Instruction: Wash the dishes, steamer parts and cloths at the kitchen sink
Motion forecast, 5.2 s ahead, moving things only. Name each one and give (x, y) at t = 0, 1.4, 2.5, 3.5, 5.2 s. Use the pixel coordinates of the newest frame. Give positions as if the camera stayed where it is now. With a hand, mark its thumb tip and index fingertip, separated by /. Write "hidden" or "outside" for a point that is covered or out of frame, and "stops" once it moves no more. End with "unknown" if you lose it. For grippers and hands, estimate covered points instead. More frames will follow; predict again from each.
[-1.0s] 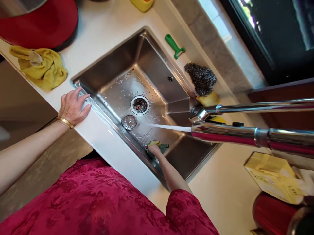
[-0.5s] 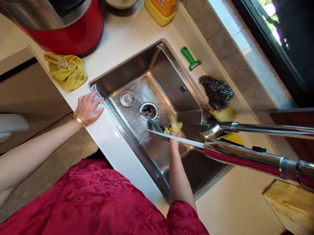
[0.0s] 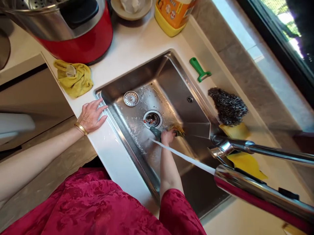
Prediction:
yellow and green dishcloth: (169, 133) (137, 121) (154, 148) (167, 167) (175, 171)
round slotted steel drain cover: (131, 99) (131, 99) (153, 135) hidden (157, 155)
left hand: (106, 117)/(109, 107) (105, 116)/(110, 108) (152, 130)/(154, 130) unknown
right hand: (168, 133)/(176, 131) (138, 123)/(140, 119) (157, 149)/(160, 146) (170, 171)/(173, 169) (172, 175)/(178, 169)

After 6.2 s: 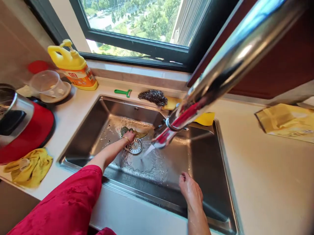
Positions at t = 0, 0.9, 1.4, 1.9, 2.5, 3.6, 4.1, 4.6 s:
yellow and green dishcloth: (133, 133) (114, 121) (126, 122) (115, 124) (122, 139) (128, 142) (137, 148) (146, 154)
round slotted steel drain cover: (134, 146) (134, 146) (136, 143) (152, 156) (160, 158) (160, 159) (162, 162) (162, 163)
left hand: (134, 137)/(135, 135) (112, 126)/(117, 122) (125, 125)/(132, 121) (115, 128)/(121, 124) (116, 140)/(120, 132) (126, 139)/(127, 138) unknown
right hand: (183, 176)/(181, 174) (139, 159)/(137, 157) (132, 140)/(132, 139) (151, 156)/(150, 156) (160, 155)/(161, 152) (165, 152)/(165, 150) (167, 152)/(167, 150) (167, 154)/(166, 150)

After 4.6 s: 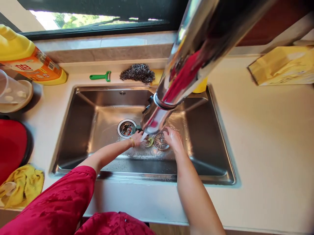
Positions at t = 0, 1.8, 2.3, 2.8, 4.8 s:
yellow and green dishcloth: (145, 137) (107, 120) (107, 120) (107, 120) hidden
perforated steel strainer basket: (127, 129) (127, 129) (127, 129) (125, 130) outside

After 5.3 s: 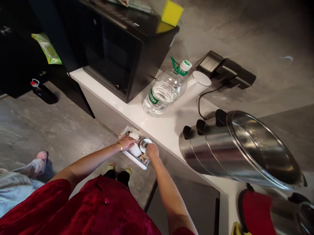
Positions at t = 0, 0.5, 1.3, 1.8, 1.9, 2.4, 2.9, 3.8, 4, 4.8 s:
perforated steel strainer basket: (167, 158) (147, 147) (146, 148) (145, 146) (146, 146) (152, 147) (150, 145) (149, 148) (148, 149) (152, 142)
left hand: (134, 144)/(136, 144) (137, 144)/(138, 144) (137, 146)/(138, 146) (135, 146)/(137, 145) (134, 145)/(137, 144) (142, 144)/(146, 139) (147, 142)/(147, 143) (145, 144)/(146, 143) (145, 146)/(147, 143) (148, 140)/(147, 141)

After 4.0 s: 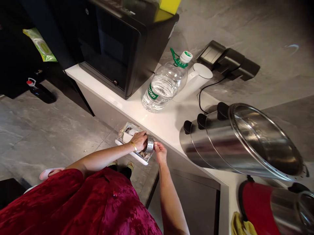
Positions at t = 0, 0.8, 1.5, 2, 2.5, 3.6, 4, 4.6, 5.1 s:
perforated steel strainer basket: (149, 145) (153, 138) (152, 138) (161, 142) (154, 140) (154, 136) (164, 137) (159, 135) (161, 139)
left hand: (145, 143)/(148, 139) (148, 136)/(148, 137) (147, 135)/(147, 135) (144, 140)/(141, 142) (148, 138)/(150, 136) (145, 140)/(150, 139) (144, 141)/(144, 138) (148, 138)/(145, 142) (149, 137)/(145, 139)
right hand: (154, 144)/(154, 143) (154, 136)/(152, 133) (155, 138)/(152, 135) (164, 141)/(162, 138) (157, 139)/(156, 136) (160, 133)/(158, 132) (168, 135)/(165, 131) (162, 135)/(161, 133) (164, 137)/(163, 135)

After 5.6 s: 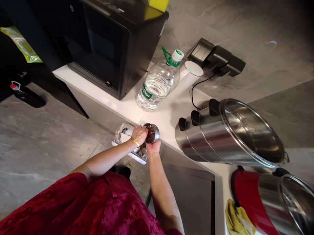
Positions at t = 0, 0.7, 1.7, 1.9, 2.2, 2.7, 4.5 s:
perforated steel strainer basket: (160, 138) (164, 140) outside outside outside outside outside
left hand: (147, 132)/(146, 133) (141, 138)/(146, 135) unknown

